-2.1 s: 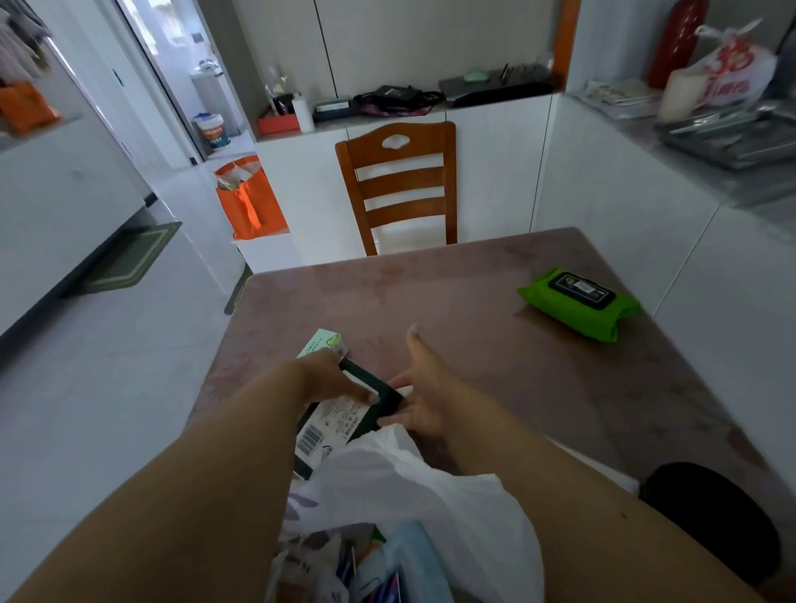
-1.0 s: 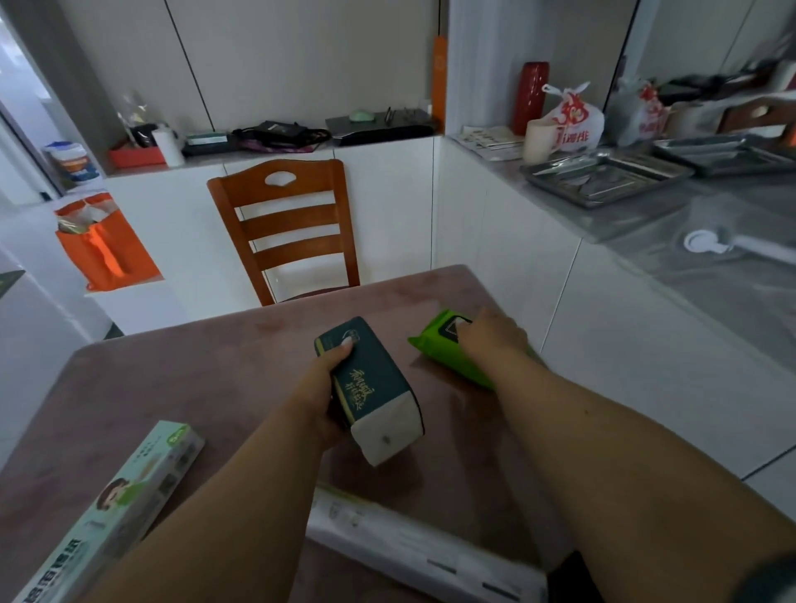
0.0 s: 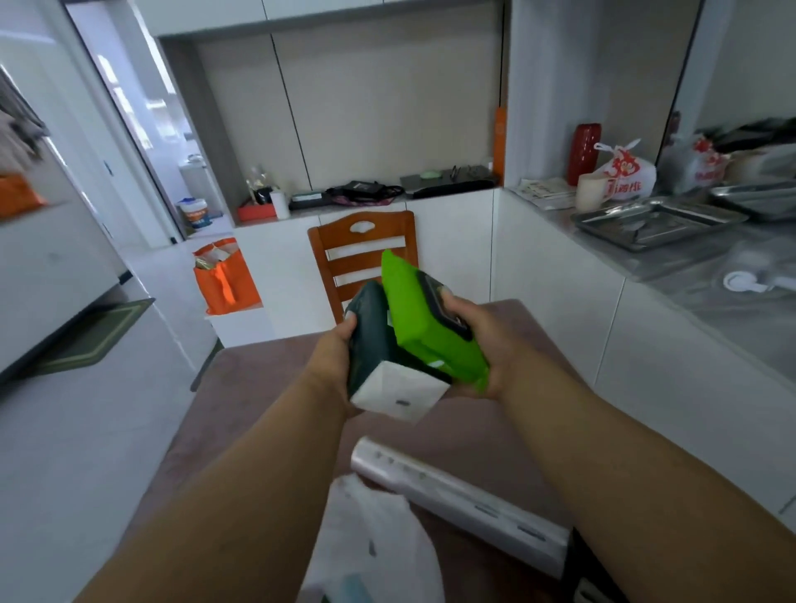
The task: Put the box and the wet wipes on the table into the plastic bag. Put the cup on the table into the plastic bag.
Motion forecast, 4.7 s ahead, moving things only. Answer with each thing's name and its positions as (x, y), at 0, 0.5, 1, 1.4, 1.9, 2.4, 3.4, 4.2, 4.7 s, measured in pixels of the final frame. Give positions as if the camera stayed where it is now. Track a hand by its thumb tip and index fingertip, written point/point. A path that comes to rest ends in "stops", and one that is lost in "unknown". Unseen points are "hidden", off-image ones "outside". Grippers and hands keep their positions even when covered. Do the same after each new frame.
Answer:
dark green tissue pack: (386, 354) (253, 454) outside outside outside outside (330, 566) stops
bright green wet wipes pack: (432, 321) (186, 497) outside outside outside outside (318, 477) stops
black-lidded patterned cup: (591, 574) (591, 574) (591, 574) (591, 574) (591, 574) hidden hidden (525, 431) (277, 513)
white printed plastic bag: (373, 547) (373, 547) outside outside outside outside outside outside outside
left hand: (358, 315)/(384, 332) (209, 374)/(253, 386) (12, 585)/(66, 578) outside outside outside (228, 455)/(262, 453) (65, 451)/(194, 424) outside/(42, 490)
right hand: (438, 297)/(419, 324) (276, 366)/(238, 375) (264, 535)/(233, 555) outside (284, 556)/(328, 467) (398, 354)/(400, 292) (453, 412)/(465, 390) (502, 437)/(570, 357) (238, 595)/(248, 484)

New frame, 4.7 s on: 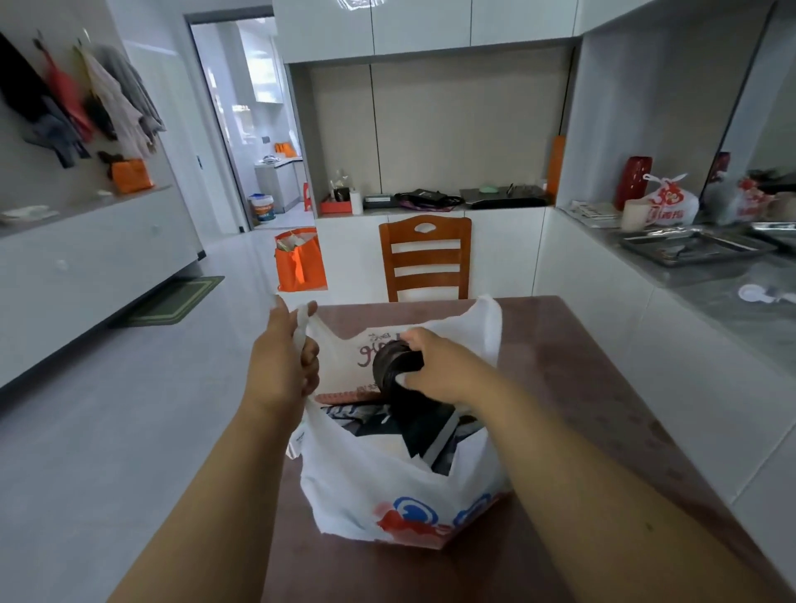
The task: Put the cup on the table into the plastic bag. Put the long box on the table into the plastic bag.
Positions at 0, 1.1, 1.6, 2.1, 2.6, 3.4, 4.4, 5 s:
black-lidded patterned cup: (398, 369) (348, 398) stops
long green and white box: (357, 374) (357, 374) (357, 374) (357, 374) (341, 367) (401, 226) (522, 285) (518, 324)
white roll with green end: (529, 427) (529, 427) (529, 427) (529, 427) (529, 427) (529, 427) (579, 305) (561, 317)
left hand: (274, 295)/(322, 303) (275, 294)/(324, 322) (272, 279)/(304, 309) (337, 275)/(335, 293) (370, 369)/(352, 357) (386, 230)/(377, 227) (489, 248)/(483, 256) (495, 259)/(499, 278)
right hand: (397, 379)/(396, 336) (392, 286)/(376, 321) (467, 230)/(449, 249) (455, 257)/(448, 272) (433, 301)/(431, 313) (484, 333)/(491, 345) (579, 272)/(553, 301) (557, 267)/(514, 284)

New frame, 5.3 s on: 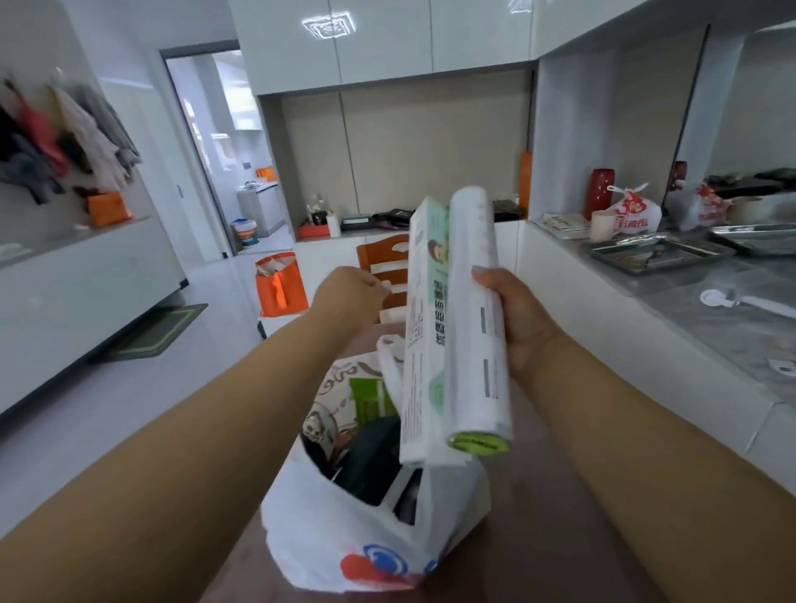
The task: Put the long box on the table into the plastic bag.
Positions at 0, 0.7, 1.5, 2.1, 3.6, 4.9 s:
long green and white box: (427, 333) (327, 344) (404, 413) (404, 413) (427, 405) (383, 399)
white roll with green end: (476, 323) (360, 340) (416, 444) (416, 444) (416, 443) (396, 431)
white printed plastic bag: (373, 491) (381, 480) (386, 477) (383, 489) (374, 497) (377, 487)
left hand: (385, 282)/(388, 298) (257, 343)/(269, 355) (228, 322)/(260, 344) (283, 323)/(258, 343) (403, 453)/(394, 396) (334, 464)/(333, 391)
right hand: (466, 283)/(427, 278) (327, 392)/(347, 275) (483, 407)/(476, 423) (443, 407)/(447, 415) (497, 370)/(461, 398) (475, 346)/(474, 354)

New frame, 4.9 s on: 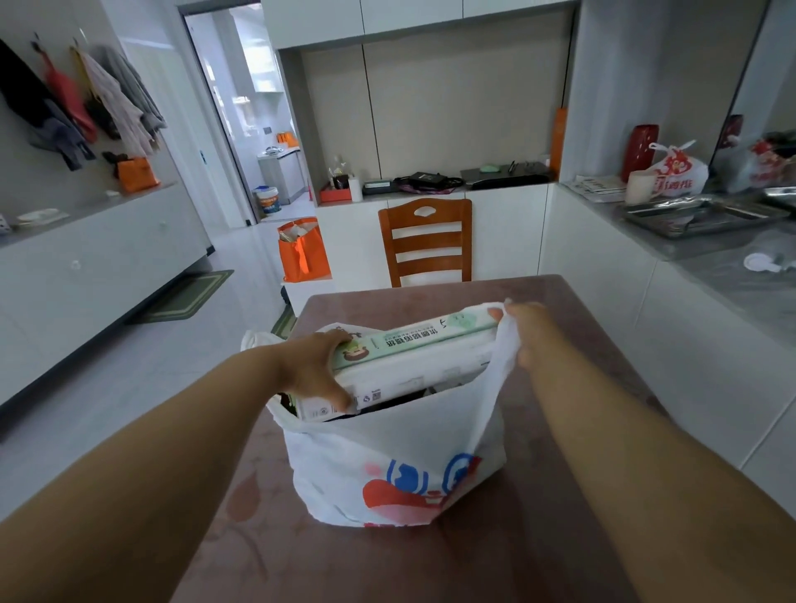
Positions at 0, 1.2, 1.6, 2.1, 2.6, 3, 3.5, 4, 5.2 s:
dark green tissue pack: (382, 402) (382, 402) (382, 402) hidden hidden hidden (438, 355) (439, 349) hidden
bright green wet wipes pack: (375, 357) (375, 357) (375, 357) (448, 344) (441, 334) (465, 324) (475, 336) (478, 335) (452, 303)
black-lidded patterned cup: (322, 375) (322, 375) (322, 375) (337, 335) (366, 330) (373, 319) (381, 318) hidden (394, 307)
long green and white box: (404, 351) (396, 366) (400, 365) (440, 303) (450, 327) (443, 307) (444, 321) (469, 305) (449, 322)
white roll with green end: (417, 379) (394, 433) (394, 433) (412, 354) (420, 369) (418, 345) (422, 371) hidden hidden
white printed plastic bag: (396, 441) (392, 433) (388, 432) (393, 394) (420, 386) (424, 364) (433, 371) (443, 375) (436, 354)
left hand: (356, 408)/(355, 343) (388, 349)/(373, 348) (317, 314)/(260, 296) (291, 240)/(284, 218) (346, 250)/(351, 247) (343, 229)/(341, 229) (384, 237)/(371, 242) (458, 329)/(470, 282) (360, 229)/(364, 221)
right hand: (497, 304)/(496, 312) (489, 252)/(480, 256) (491, 240)/(477, 251) (563, 171)/(529, 187) (531, 206)/(519, 231) (539, 148)/(505, 187) (544, 167)/(507, 208) (588, 166)/(546, 207) (559, 159)/(534, 189)

